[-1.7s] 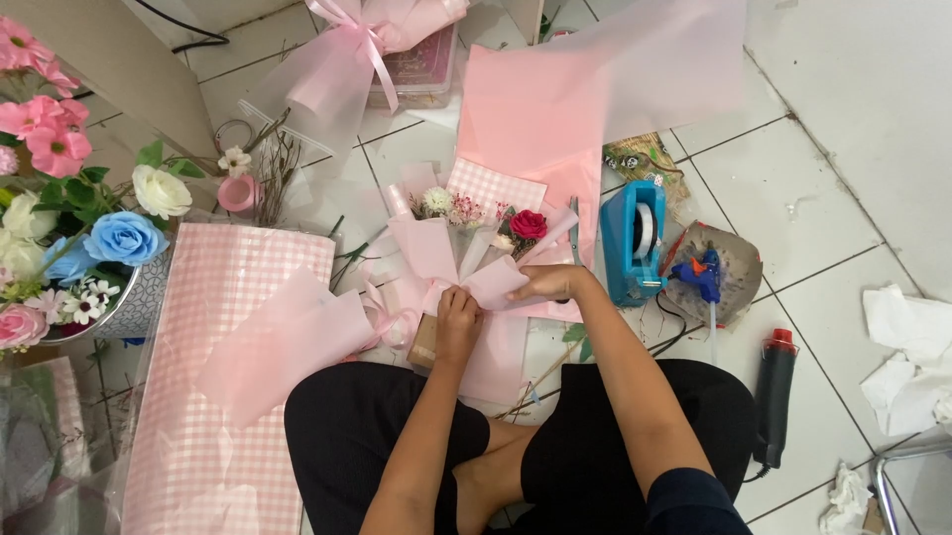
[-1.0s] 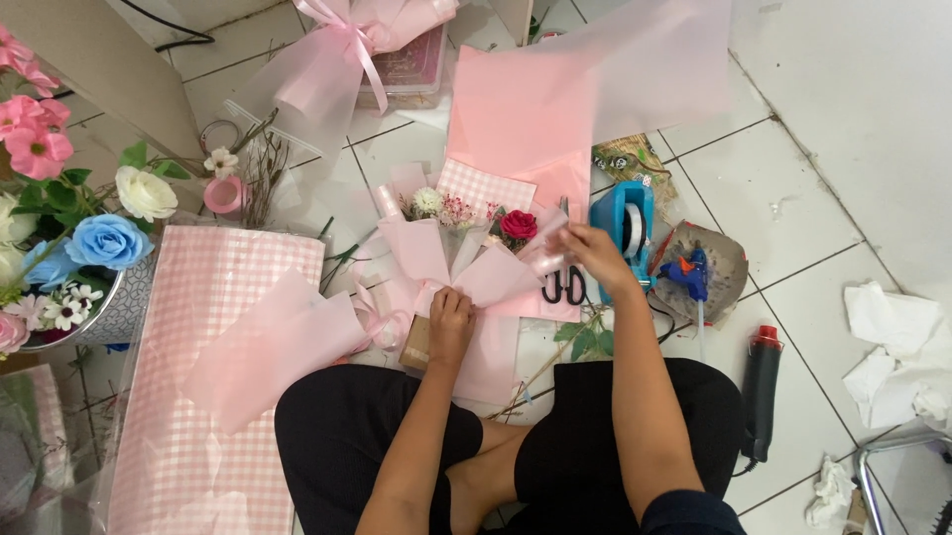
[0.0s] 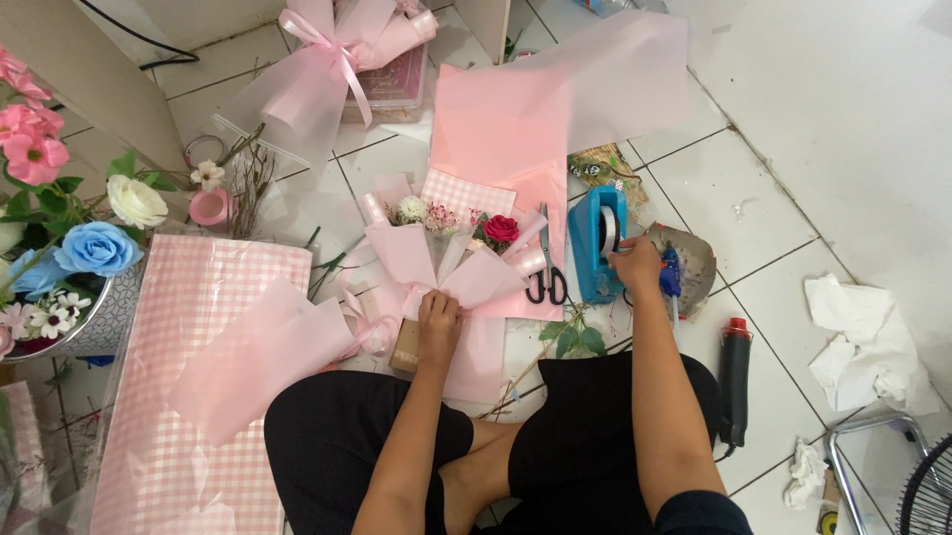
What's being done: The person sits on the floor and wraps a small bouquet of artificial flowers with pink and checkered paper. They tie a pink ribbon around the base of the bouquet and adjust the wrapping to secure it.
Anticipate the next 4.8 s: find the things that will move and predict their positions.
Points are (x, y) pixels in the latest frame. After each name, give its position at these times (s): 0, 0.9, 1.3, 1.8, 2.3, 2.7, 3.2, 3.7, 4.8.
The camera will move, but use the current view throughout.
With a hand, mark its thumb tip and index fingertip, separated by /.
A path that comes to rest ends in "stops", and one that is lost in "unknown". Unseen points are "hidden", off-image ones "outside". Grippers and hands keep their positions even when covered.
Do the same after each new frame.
left hand: (456, 312)/(454, 313) (455, 313)/(453, 317) (455, 312)/(452, 316) (454, 311)/(453, 316) (456, 311)/(453, 316) (456, 313)/(453, 316) (456, 312)/(453, 315) (458, 315)/(454, 315) (450, 315)/(431, 293)
right hand: (612, 256)/(621, 246) (622, 308)/(626, 294) (628, 310)/(630, 293) (635, 326)/(634, 311) (629, 315)/(630, 303) (625, 307)/(627, 293) (621, 300)/(625, 299) (591, 307)/(592, 306) (455, 320)/(455, 317)

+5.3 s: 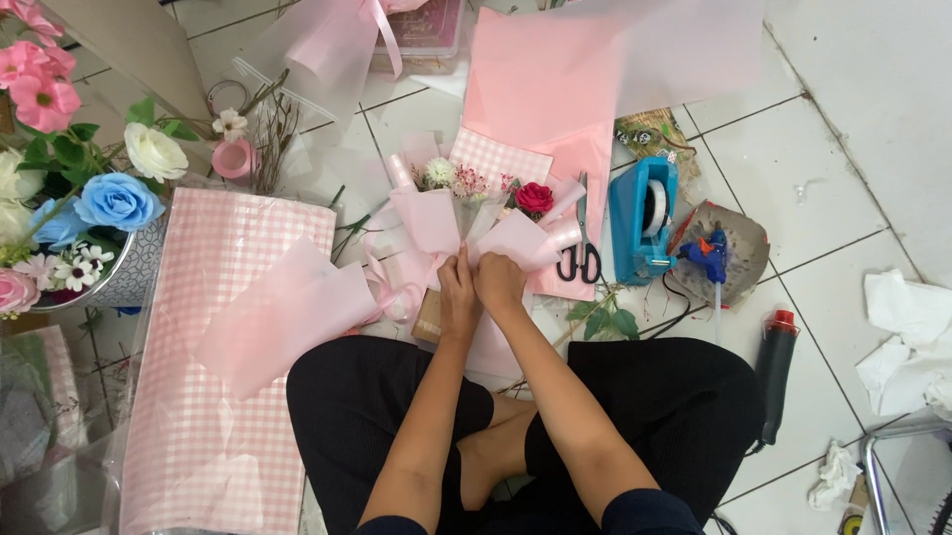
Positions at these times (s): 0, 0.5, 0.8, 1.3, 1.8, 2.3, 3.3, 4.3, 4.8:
left hand: (470, 272)/(461, 248) (477, 281)/(468, 258) (482, 285)/(470, 272) (487, 280)/(475, 268) (488, 280)/(478, 270) (475, 269)/(470, 263) (488, 299)/(481, 298) (480, 298)/(474, 299) (490, 308)/(463, 301)
right hand: (481, 269)/(482, 272) (477, 271)/(477, 281) (482, 282)/(483, 267) (491, 286)/(492, 282) (492, 289)/(493, 282) (490, 285)/(491, 281) (497, 296)/(497, 292) (501, 292)/(500, 282) (495, 284)/(493, 280)

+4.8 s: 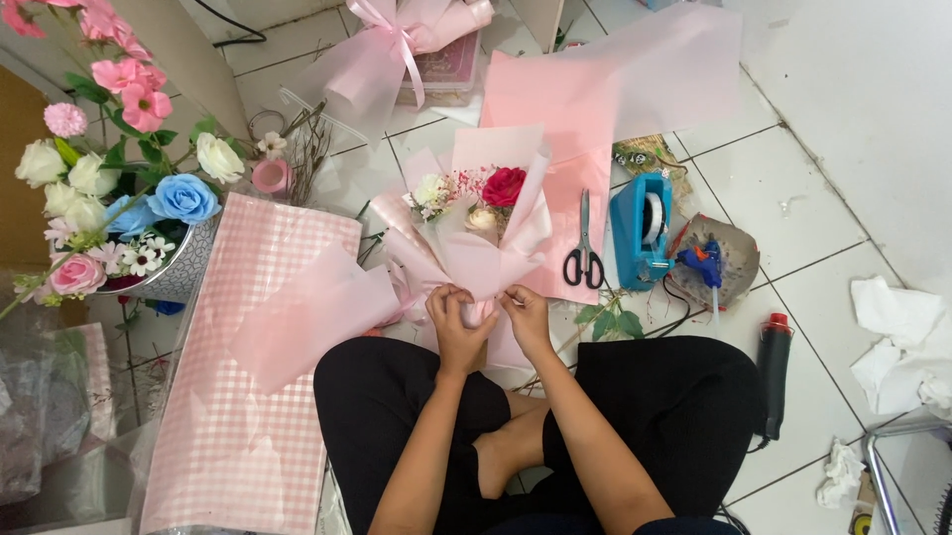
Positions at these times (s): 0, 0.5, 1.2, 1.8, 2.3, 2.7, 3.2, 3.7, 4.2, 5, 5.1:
small bouquet with red rose in pink and checkered wrapping: (472, 235) (443, 232) (395, 231) (390, 231) (386, 230) (391, 233) (397, 232) (392, 230) (395, 234) (496, 232) (500, 239)
left hand: (495, 312)/(469, 305) (480, 303)/(452, 303) (451, 304)/(421, 308) (446, 305)/(415, 309) (443, 306)/(412, 311) (444, 307)/(412, 314) (446, 308)/(417, 314) (445, 309)/(415, 315) (450, 312)/(421, 315) (516, 309)/(506, 288) (518, 313)/(509, 289)
right hand: (500, 293)/(497, 289) (483, 289)/(485, 282) (444, 284)/(447, 279) (451, 282)/(458, 279) (446, 282)/(448, 268) (449, 281)/(452, 280) (453, 282)/(449, 278) (451, 282)/(454, 271) (461, 292)/(463, 285) (514, 301)/(516, 278) (517, 305)/(516, 281)

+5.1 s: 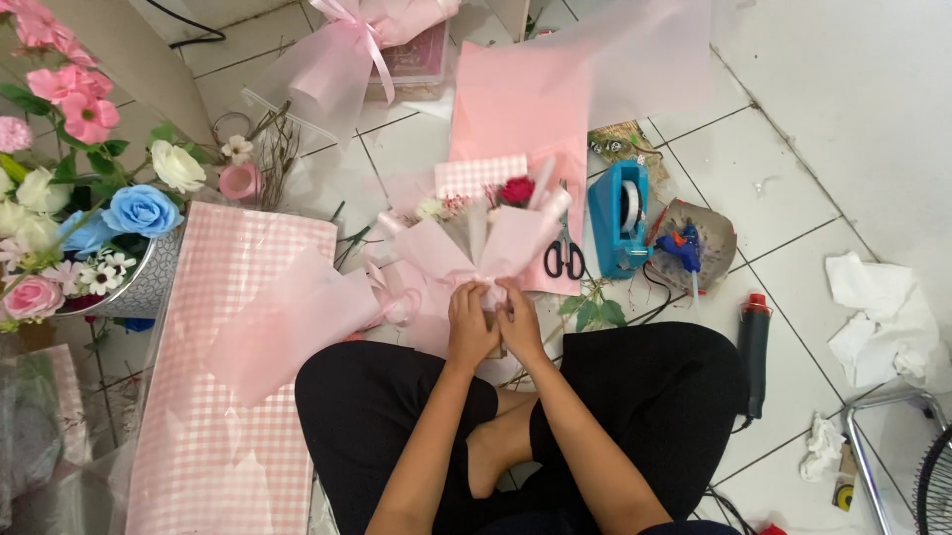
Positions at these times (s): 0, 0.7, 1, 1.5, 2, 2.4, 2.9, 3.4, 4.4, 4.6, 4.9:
left hand: (498, 311)/(487, 288) (435, 308)/(431, 297) (441, 300)/(437, 298) (444, 290)/(442, 288) (452, 289)/(450, 287) (461, 295)/(456, 290) stops
right hand: (497, 304)/(495, 279) (451, 336)/(482, 286) (457, 327)/(488, 280) (460, 330)/(489, 281) (457, 333)/(483, 285) (453, 336)/(477, 287) (459, 340)/(471, 297) (470, 340)/(461, 318) (509, 273)/(506, 270) (496, 225)/(506, 210) (509, 256)/(509, 252)

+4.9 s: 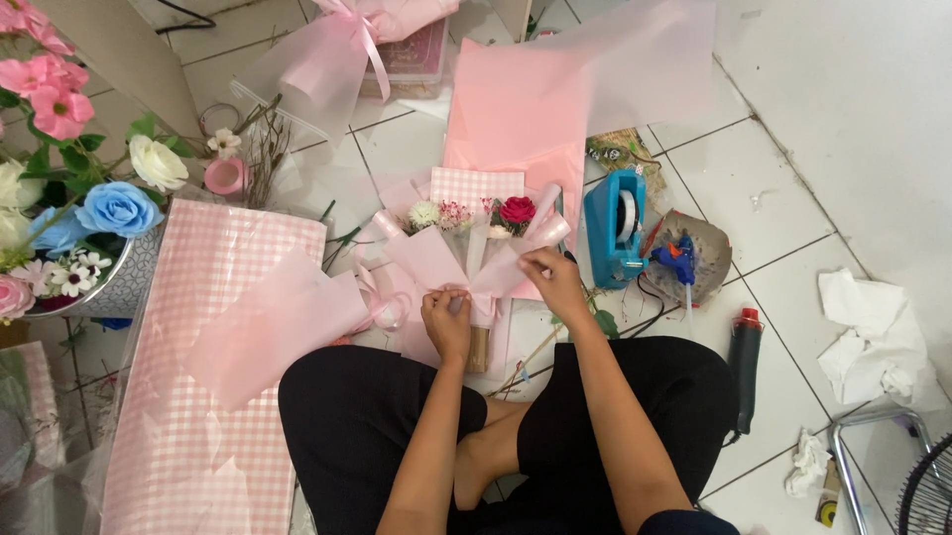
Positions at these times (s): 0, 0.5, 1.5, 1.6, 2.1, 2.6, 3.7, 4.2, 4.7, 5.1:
right hand: (517, 264)/(517, 260) (510, 278)/(511, 286) (512, 262)/(512, 265) (516, 267)/(508, 264) (512, 264)/(519, 278) (567, 238)/(562, 241) (634, 253)/(637, 255) (642, 276)/(648, 281) (633, 286)/(638, 285) (641, 285)/(643, 289)

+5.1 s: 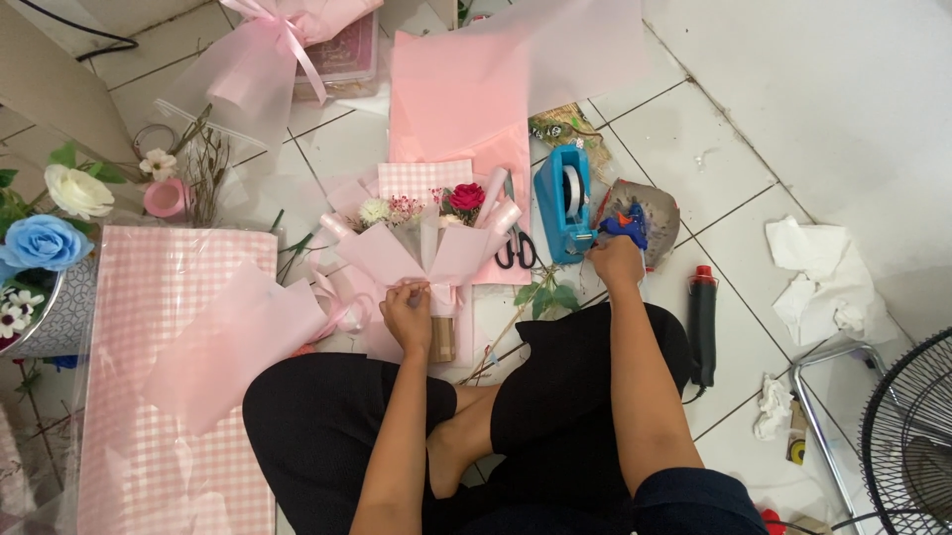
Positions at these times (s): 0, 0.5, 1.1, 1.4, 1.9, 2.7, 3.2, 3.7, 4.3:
right hand: (593, 254)/(597, 257) (585, 250)/(585, 248) (545, 262)/(539, 252) (452, 305)/(425, 300) (437, 293)/(426, 295) (453, 278)/(446, 270) (439, 325)/(434, 302) (442, 327)/(430, 297) (438, 327)/(426, 299)

